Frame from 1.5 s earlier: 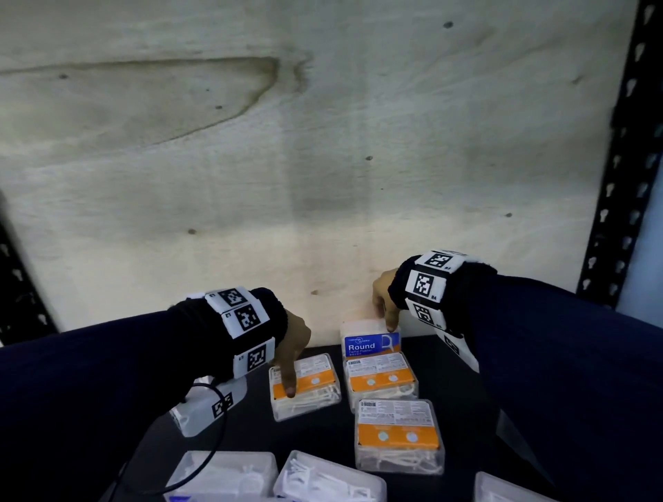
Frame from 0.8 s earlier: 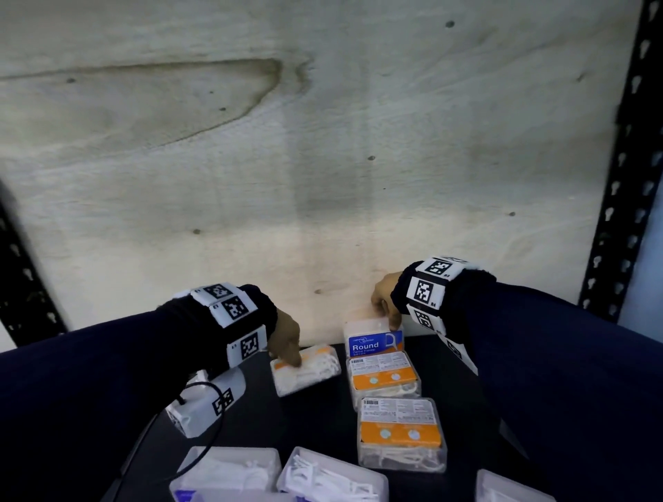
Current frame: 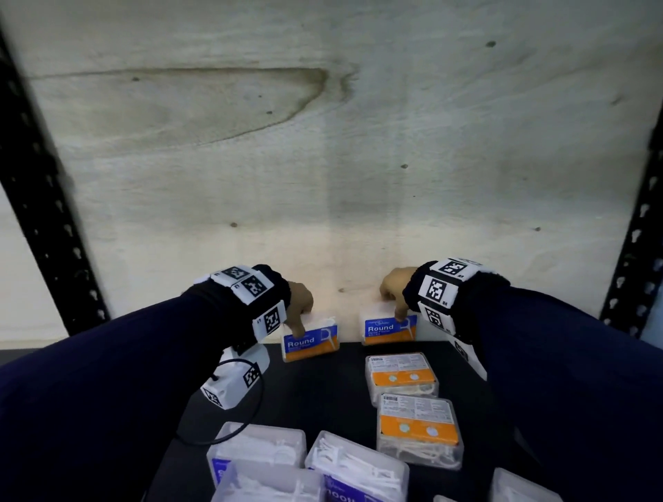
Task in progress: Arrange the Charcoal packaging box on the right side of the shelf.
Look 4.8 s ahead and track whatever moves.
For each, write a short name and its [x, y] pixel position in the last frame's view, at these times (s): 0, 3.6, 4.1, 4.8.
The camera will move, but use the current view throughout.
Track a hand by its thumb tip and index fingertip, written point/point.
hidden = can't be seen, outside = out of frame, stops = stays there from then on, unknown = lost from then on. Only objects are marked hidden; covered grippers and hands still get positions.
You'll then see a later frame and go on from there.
Round floss pick box: [311, 340] hidden hidden [55, 488]
Round floss pick box: [388, 326] hidden hidden [132, 494]
Round floss pick box: [401, 376] [399, 365] [409, 357] [332, 335]
Round floss pick box: [418, 430] [282, 390] [263, 368] [194, 352]
left hand: [301, 334]/[293, 318] [284, 391]/[266, 371] [261, 335]/[246, 343] [203, 342]/[215, 319]
right hand: [393, 305]/[389, 292] [402, 364]/[423, 368] [393, 350]/[418, 339] [328, 331]/[327, 304]

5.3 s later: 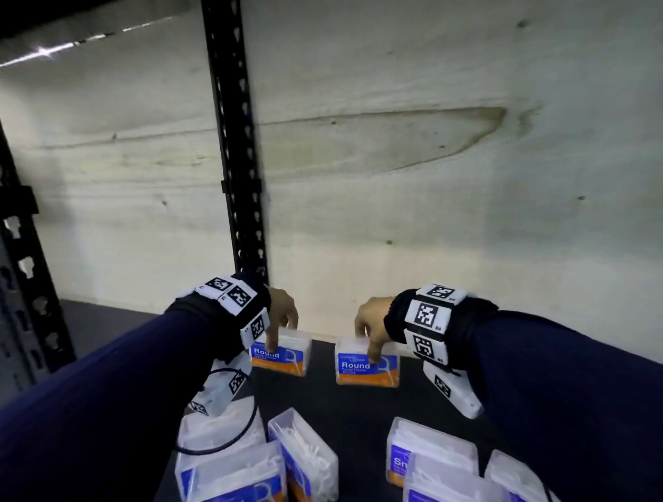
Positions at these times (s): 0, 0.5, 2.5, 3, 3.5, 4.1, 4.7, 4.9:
Round floss pick box: [220, 437] [220, 437] [232, 404] [269, 394] stops
Round floss pick box: [304, 456] [304, 456] [321, 403] [345, 388] [337, 396] stops
Round floss pick box: [367, 363] [350, 377] [334, 367] stops
Round floss pick box: [281, 353] [285, 368] [288, 362] stops
left hand: [276, 348]/[292, 328] [277, 360]/[296, 346] [215, 412]/[229, 395] [255, 386]/[275, 371] [262, 383]/[280, 369] [268, 381]/[285, 354] [260, 384]/[290, 346] [260, 380]/[289, 342]
right hand: [367, 359]/[361, 336] [352, 372]/[356, 352] [327, 405]/[331, 383] [347, 393]/[350, 363] [341, 397]/[342, 372] [334, 378]/[347, 363] [341, 400]/[346, 369] [347, 396]/[359, 364]

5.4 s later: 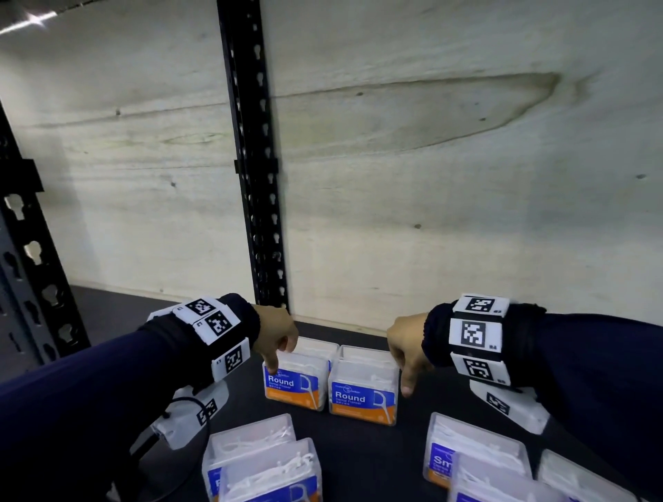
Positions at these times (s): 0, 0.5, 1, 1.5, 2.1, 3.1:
Round floss pick box: [247, 443] [247, 443] [247, 443] [246, 446] [242, 450] [276, 408]
Round floss pick box: [270, 475] [270, 475] [270, 475] [278, 481] [271, 487] [336, 408]
left hand: [280, 368]/[291, 344] [288, 369]/[295, 346] [281, 367]/[292, 339] [260, 427]/[251, 411] [236, 453]/[250, 425] [256, 403]/[284, 369]
right hand: [401, 389]/[414, 369] [394, 389]/[411, 370] [386, 380]/[397, 373] [292, 487]/[317, 443] [282, 465]/[290, 457] [358, 395]/[359, 374]

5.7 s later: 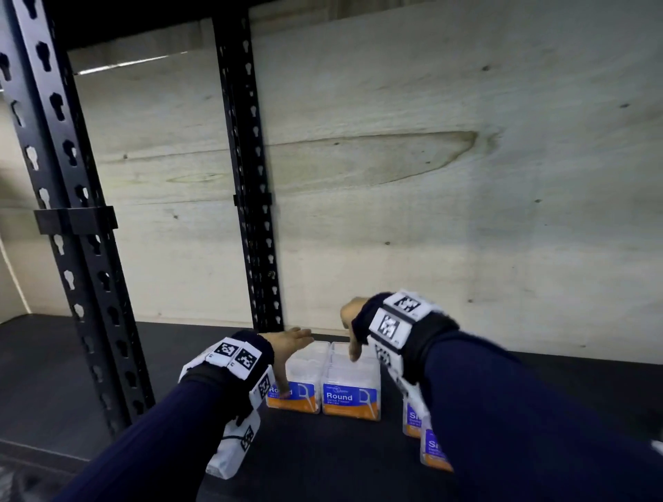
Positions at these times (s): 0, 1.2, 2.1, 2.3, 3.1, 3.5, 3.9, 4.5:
Smooth floss pick box: [415, 416] [483, 408] [505, 366] [503, 366] [526, 367] stops
Smooth floss pick box: hidden [553, 435] [573, 372] [566, 372] [596, 374] stops
Smooth floss pick box: [435, 448] [435, 448] [435, 448] [435, 448] [469, 441] [493, 411] [499, 392] [509, 389]
Smooth floss pick box: hidden outside outside outside outside [636, 442] [558, 404] [562, 400]
left hand: [285, 392]/[312, 331] [412, 406]/[428, 389] [455, 366]/[457, 351] [457, 365]/[460, 348] [458, 450]/[460, 423] [470, 410]/[471, 384] [475, 395]/[472, 367] [473, 401]/[476, 360]
right hand: [348, 330]/[346, 318] [531, 442]/[535, 419] [557, 375]/[534, 355] [550, 377]/[528, 357] outside outside/[637, 420] [578, 400]/[552, 374] [562, 400]/[530, 360]

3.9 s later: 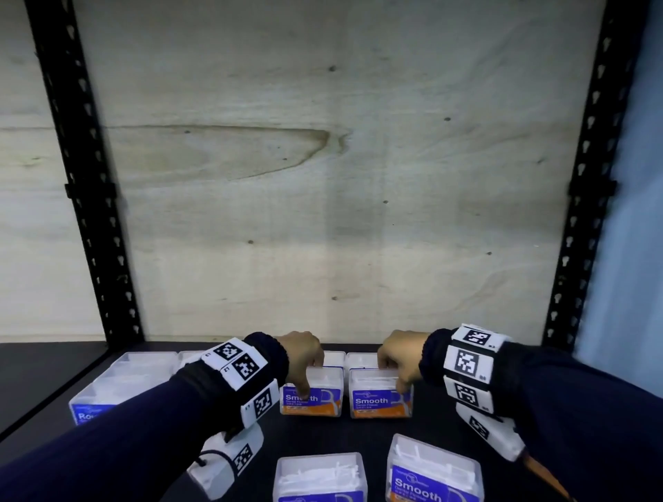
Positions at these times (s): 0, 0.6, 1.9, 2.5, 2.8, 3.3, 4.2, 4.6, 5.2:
Smooth floss pick box: [320, 480] [320, 480] [320, 480] [315, 455] [317, 414] stops
Smooth floss pick box: [434, 473] [434, 473] [434, 473] [417, 446] [386, 409] [382, 407] stops
Smooth floss pick box: [379, 393] [377, 392] [370, 383] stops
left hand: [309, 393]/[317, 364] [308, 400]/[323, 357] [316, 391]/[321, 366] [301, 466]/[315, 427] [304, 422]/[318, 385] [304, 415]/[317, 379] [309, 428]/[322, 348] [306, 430]/[322, 345] [304, 428]/[325, 339]
right hand: [395, 388]/[383, 364] [385, 389]/[369, 353] [397, 428]/[400, 401] [419, 457]/[410, 424] [394, 414]/[381, 384] [385, 402]/[374, 375] [373, 428]/[361, 349] [376, 430]/[361, 341] [372, 426]/[370, 339]

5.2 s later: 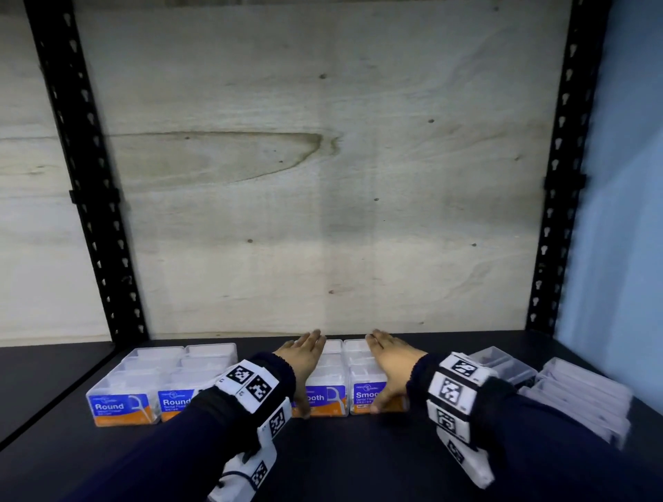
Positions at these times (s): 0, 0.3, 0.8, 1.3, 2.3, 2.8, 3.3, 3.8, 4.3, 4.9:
Charcoal floss pick box: [489, 358] [489, 358] [489, 358] [489, 358] [482, 377] [472, 372] [465, 372] [458, 362] [460, 362] [469, 367]
Charcoal floss pick box: [588, 379] [588, 379] [588, 379] [588, 379] [588, 379] [586, 382] [583, 381] [571, 367] [519, 353] [526, 349]
left hand: [307, 409]/[324, 329] [344, 410]/[356, 360] outside/[495, 466] outside/[500, 465] [509, 373]/[492, 367] [486, 360]/[474, 346] [462, 357]/[468, 357] [460, 353]/[458, 351] [465, 355]/[456, 345] [517, 386]/[496, 371]
right hand: [370, 405]/[366, 327] [424, 418]/[417, 381] [532, 490]/outside [524, 497]/outside [611, 385]/[598, 364] [574, 369]/[589, 366] [571, 376]/[576, 373] [563, 360]/[557, 349] [520, 347]/[497, 332] [582, 404]/[583, 399]

